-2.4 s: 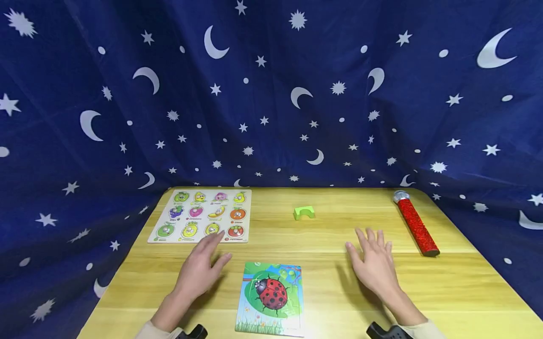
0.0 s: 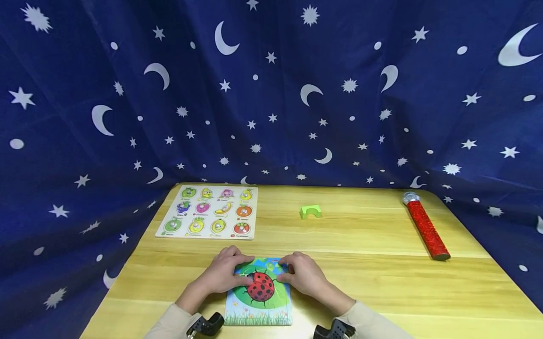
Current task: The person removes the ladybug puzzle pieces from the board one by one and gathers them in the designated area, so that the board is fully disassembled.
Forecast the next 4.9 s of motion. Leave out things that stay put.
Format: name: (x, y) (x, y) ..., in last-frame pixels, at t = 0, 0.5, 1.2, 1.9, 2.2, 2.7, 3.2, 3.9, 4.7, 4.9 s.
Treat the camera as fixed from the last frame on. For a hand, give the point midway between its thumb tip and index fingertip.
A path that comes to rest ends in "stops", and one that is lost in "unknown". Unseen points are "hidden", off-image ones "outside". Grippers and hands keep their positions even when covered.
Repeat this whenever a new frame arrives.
blue and green corner puzzle piece: (277, 268) (277, 268) (274, 270) (270, 269) (270, 269) (271, 270) (268, 274) stops

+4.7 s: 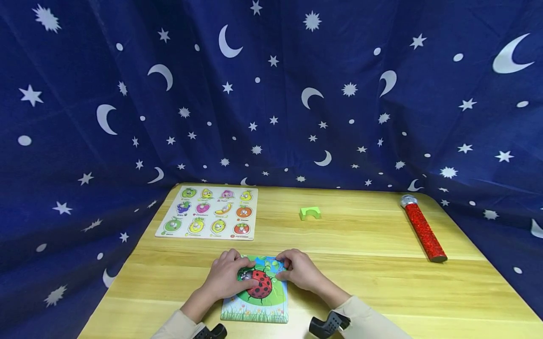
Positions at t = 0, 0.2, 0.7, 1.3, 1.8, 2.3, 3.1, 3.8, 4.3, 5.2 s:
blue and green corner puzzle piece: (274, 266) (275, 266) (276, 266) (317, 260) (367, 265) (370, 268) stops
right hand: (281, 273) (281, 271) (284, 274) (327, 266) (378, 270) (382, 272) (384, 273) (381, 270) (336, 266) (275, 272)

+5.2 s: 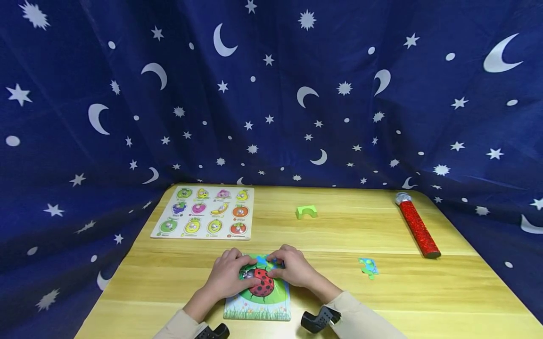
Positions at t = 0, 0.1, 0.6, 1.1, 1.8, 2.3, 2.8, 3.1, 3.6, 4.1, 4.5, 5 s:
blue, green and red puzzle piece: (262, 264) (262, 263) (260, 263) (260, 264) (260, 264) (260, 264) (261, 264) (261, 264) (261, 262) (262, 262) (285, 260) (306, 260)
right hand: (272, 271) (272, 271) (271, 272) (271, 272) (271, 271) (272, 271) (273, 270) (273, 268) (274, 270) (276, 270) (300, 267) (323, 267)

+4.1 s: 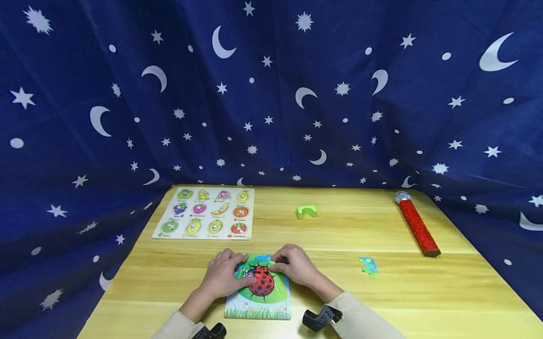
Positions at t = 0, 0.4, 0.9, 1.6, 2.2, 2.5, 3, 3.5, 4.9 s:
blue, green and red puzzle piece: (262, 261) (285, 259) (306, 258) (331, 259) (337, 261) stops
right hand: (276, 269) (300, 265) (323, 266) (349, 265) (355, 265) (356, 265) (359, 262) (351, 266) (352, 266)

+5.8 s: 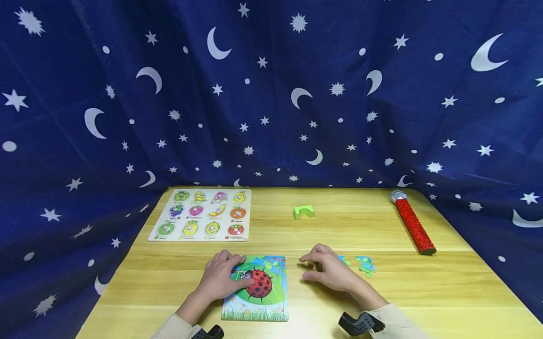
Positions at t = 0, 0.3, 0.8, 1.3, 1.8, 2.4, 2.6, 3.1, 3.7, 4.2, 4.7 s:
left hand: (255, 274) (254, 273) (254, 272) (254, 273) (247, 273) (245, 274) stops
right hand: (307, 272) (275, 277) (259, 276) (257, 277) (257, 277) (254, 272) (254, 272) (253, 274) (253, 270) (252, 275) (251, 275)

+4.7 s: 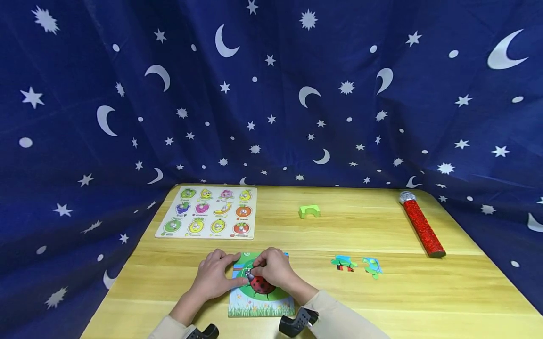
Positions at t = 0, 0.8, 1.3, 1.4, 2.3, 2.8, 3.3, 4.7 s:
green corner puzzle piece: (246, 262) (246, 262) (246, 263) (246, 263) (247, 262) (244, 262) (244, 262) (279, 256)
right hand: (257, 274) (256, 274) (255, 268) (255, 268) (256, 267) (255, 268) (255, 266) (289, 258)

